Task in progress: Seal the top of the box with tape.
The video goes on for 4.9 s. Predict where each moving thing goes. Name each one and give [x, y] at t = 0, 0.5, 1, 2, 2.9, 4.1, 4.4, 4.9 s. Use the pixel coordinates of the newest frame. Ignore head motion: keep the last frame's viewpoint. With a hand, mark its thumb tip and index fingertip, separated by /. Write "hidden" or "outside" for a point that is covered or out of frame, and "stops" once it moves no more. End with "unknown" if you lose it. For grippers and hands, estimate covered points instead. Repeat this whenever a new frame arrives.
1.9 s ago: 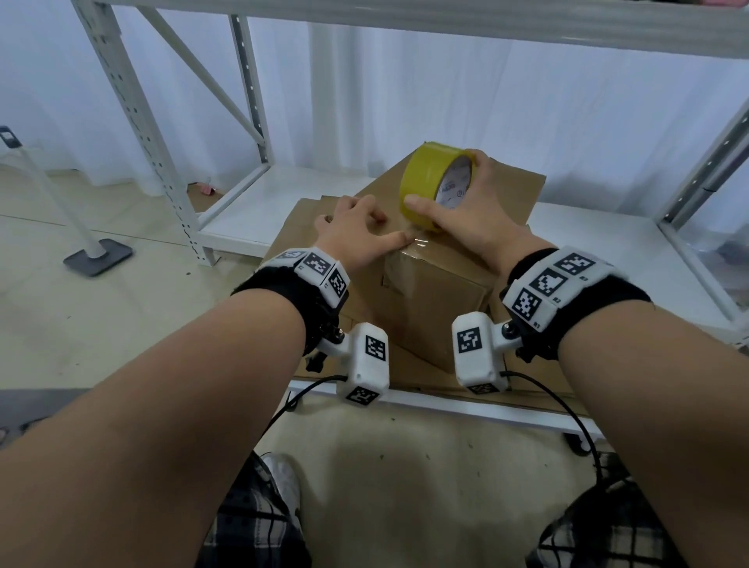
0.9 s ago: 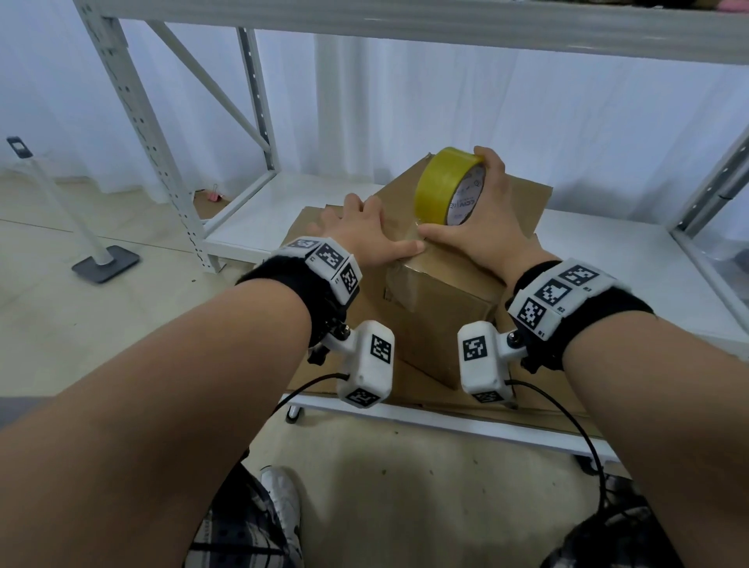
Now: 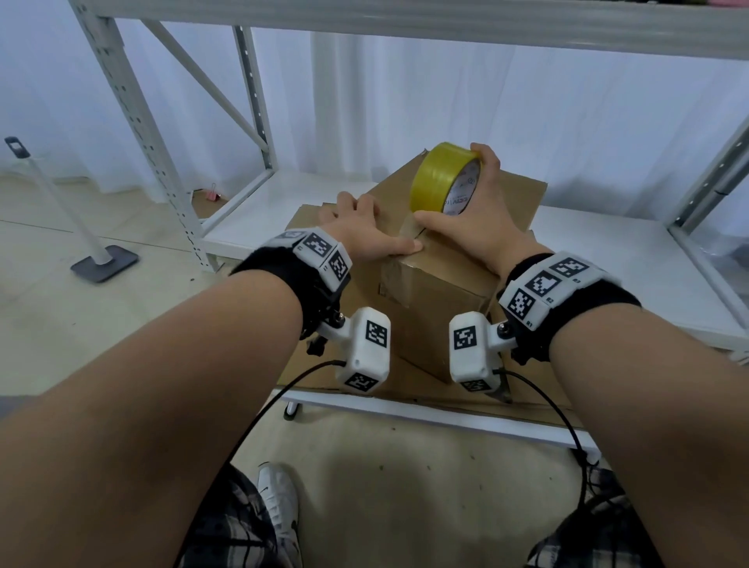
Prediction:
yellow tape roll: [445, 182] [442, 182] [446, 174] [444, 174] [426, 174] [453, 163] [452, 163] [459, 155]
left hand: [422, 245]/[374, 213] [423, 234]/[370, 203] [416, 244]/[374, 205] [420, 221]/[379, 196] [413, 237]/[381, 200] [422, 234]/[424, 225] [423, 234]/[423, 228] [402, 210]/[355, 196]
right hand: [414, 214]/[465, 148] [413, 202]/[470, 153] [421, 210]/[471, 139] [451, 209]/[489, 200] [390, 178]/[447, 130] [423, 189]/[478, 140] [413, 188]/[474, 138] [417, 186]/[476, 153]

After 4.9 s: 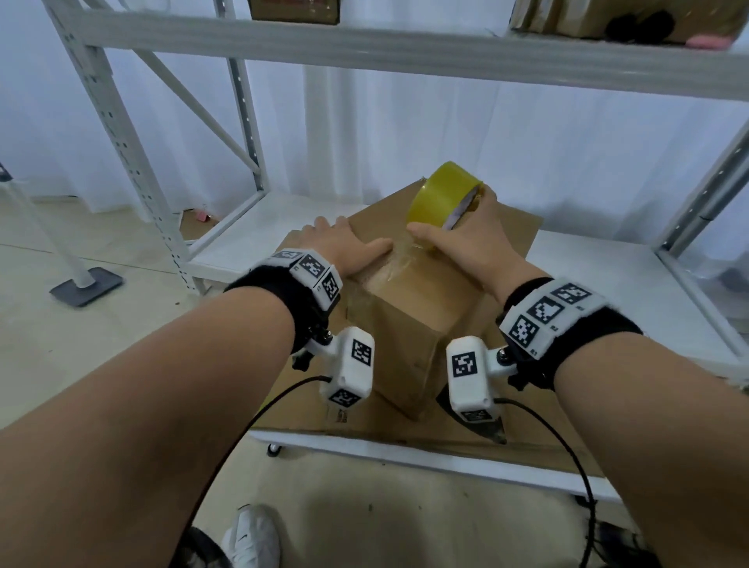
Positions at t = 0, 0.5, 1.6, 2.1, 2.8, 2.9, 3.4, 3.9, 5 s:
yellow tape roll: [445, 199] [451, 201] [448, 198] [443, 186] [443, 186] [443, 186] [443, 186] [443, 186] [472, 237]
brown cardboard box: [421, 287] [424, 284] [425, 286] [429, 289] [420, 279] [420, 271] [414, 261] [396, 302] [395, 304]
left hand: [390, 243]/[343, 227] [392, 235]/[350, 223] [426, 255]/[377, 220] [444, 268]/[392, 227] [414, 273]/[378, 234] [397, 261]/[372, 228] [380, 224]/[338, 203] [363, 272]/[327, 235] [381, 276]/[350, 233]
right hand: [404, 223]/[464, 187] [418, 225]/[475, 187] [415, 225]/[475, 183] [476, 205]/[489, 210] [492, 242]/[518, 225] [490, 235]/[522, 220] [490, 217]/[532, 215] [379, 203]/[415, 148] [446, 234]/[480, 201]

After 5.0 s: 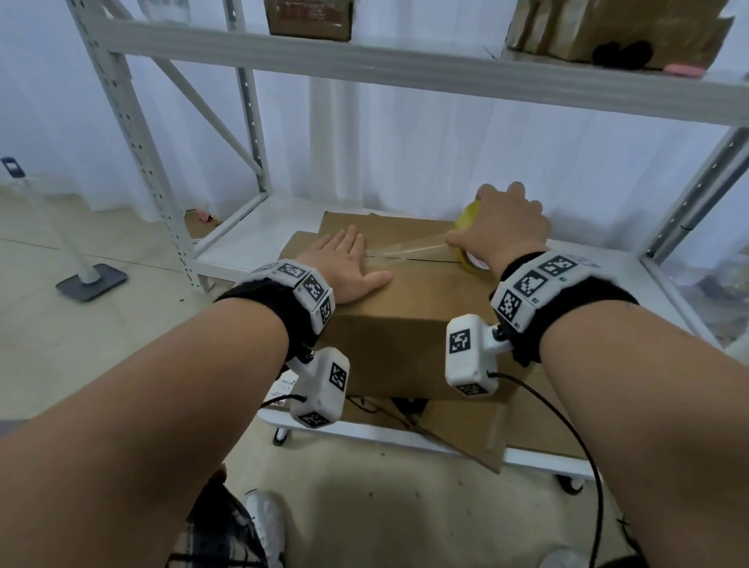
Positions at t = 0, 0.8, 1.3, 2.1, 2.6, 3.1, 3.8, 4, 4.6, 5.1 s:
yellow tape roll: [474, 237] [479, 233] [493, 231] [455, 241] [470, 231] [479, 244] [498, 240] [495, 242] [502, 240] [484, 237]
brown cardboard box: [400, 299] [413, 301] [416, 296] [405, 306] [403, 303] [395, 304] [396, 305] [394, 300] [399, 304] [376, 297]
left hand: [389, 272]/[360, 233] [427, 280]/[390, 241] [424, 268]/[388, 235] [425, 280]/[400, 238] [430, 282]/[404, 239] [432, 282]/[408, 241] [448, 287]/[414, 243] [471, 290]/[433, 247] [413, 278]/[382, 239] [442, 285]/[419, 242]
right hand: [448, 236]/[478, 206] [440, 227]/[478, 194] [478, 228]/[501, 228] [427, 229]/[445, 192] [434, 243]/[473, 189] [444, 215]/[509, 196] [459, 226]/[529, 208] [455, 230]/[520, 208] [465, 224]/[526, 208] [449, 215]/[507, 208]

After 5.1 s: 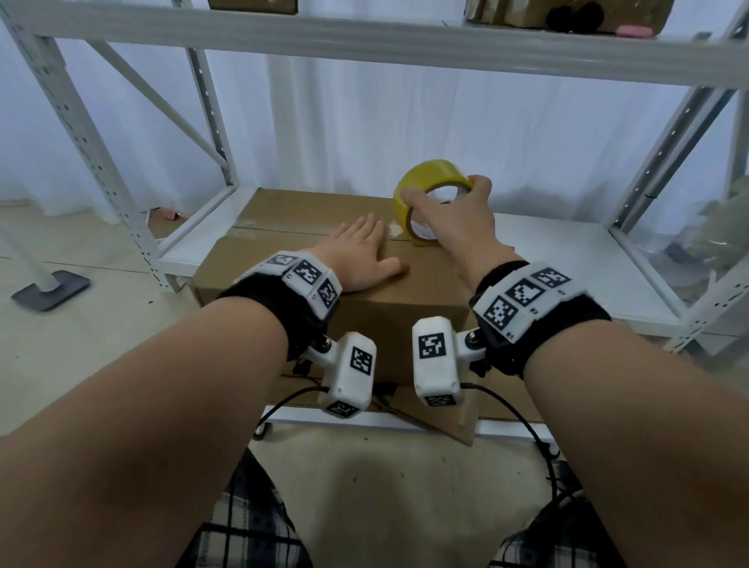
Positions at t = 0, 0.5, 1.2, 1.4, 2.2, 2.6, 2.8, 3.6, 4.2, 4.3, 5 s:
yellow tape roll: [432, 201] [420, 202] [474, 205] [469, 204] [468, 204] [505, 205] [505, 204] [510, 218] [515, 224] [518, 236] [498, 279]
left hand: [404, 261]/[381, 219] [406, 258]/[389, 221] [404, 257]/[380, 220] [406, 255]/[384, 220] [424, 255]/[393, 223] [435, 263]/[402, 223] [434, 263]/[405, 223] [443, 264]/[411, 224] [454, 266]/[438, 229] [457, 266]/[438, 230] [493, 281]/[464, 236]
right hand: [405, 187]/[466, 178] [404, 174]/[449, 180] [453, 175]/[498, 174] [455, 176]/[502, 178] [444, 170]/[492, 186] [466, 196]/[527, 177] [473, 200]/[533, 176] [482, 207]/[537, 198] [493, 209]/[541, 206] [493, 219]/[543, 216] [478, 256]/[524, 266]

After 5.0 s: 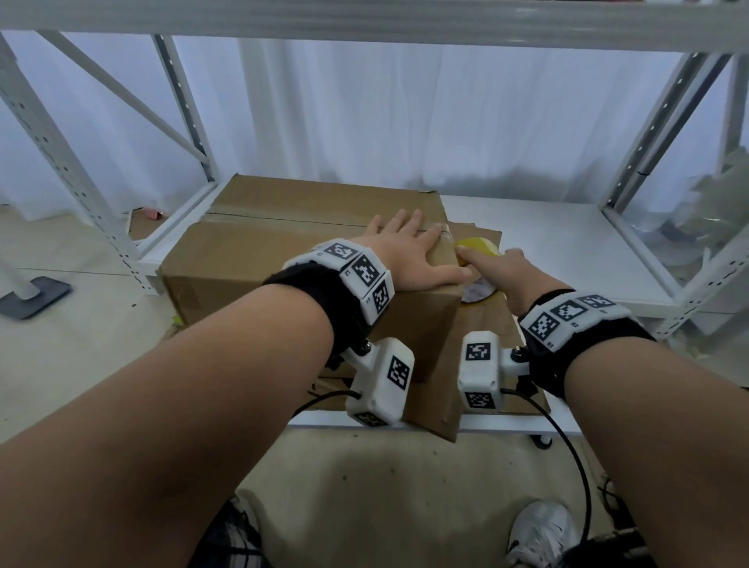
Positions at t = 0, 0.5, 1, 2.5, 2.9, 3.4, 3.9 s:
yellow tape roll: [477, 269] [376, 314] stops
brown cardboard box: [316, 267] [325, 275] [325, 283] [379, 213] [373, 231] [373, 235] [370, 237]
left hand: [469, 273]/[440, 225] [363, 250]/[348, 219] [346, 317]/[372, 247] [345, 187]/[316, 183] [353, 210]/[340, 203] [376, 228]/[360, 207] [356, 253]/[357, 227]
right hand: [457, 245]/[507, 253] [438, 227]/[424, 217] [419, 237]/[427, 223] [420, 191]/[446, 194] [415, 220]/[420, 203] [407, 218]/[402, 204] [375, 252]/[369, 225]

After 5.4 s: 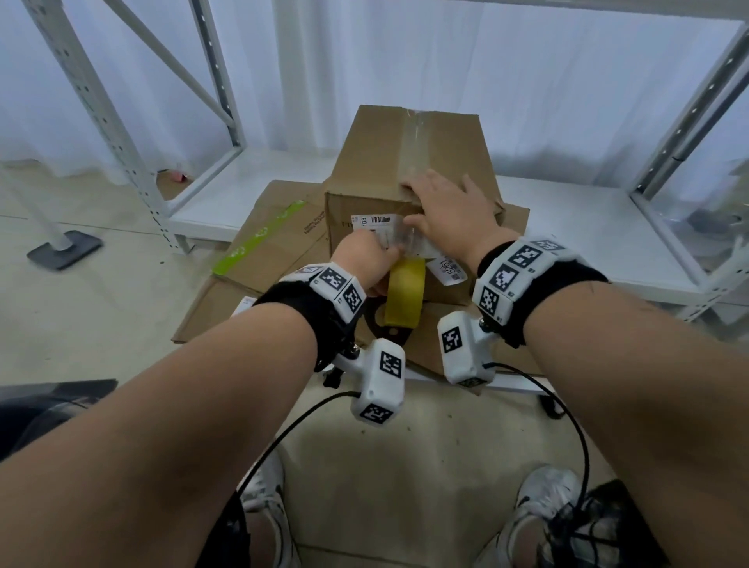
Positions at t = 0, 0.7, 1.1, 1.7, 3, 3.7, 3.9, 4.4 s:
left hand: [400, 243]/[384, 266] [405, 227]/[402, 182] [408, 233]/[407, 190] [404, 204]/[388, 171] [388, 211]/[384, 181] [525, 315]/[526, 310] [524, 312]/[525, 307] [516, 307]/[516, 305]
right hand: [403, 216]/[404, 179] [416, 230]/[422, 173] [410, 238]/[420, 179] [411, 219]/[426, 173] [417, 213]/[417, 173] [575, 348]/[579, 346] [595, 355]/[589, 359] [591, 344]/[613, 340]

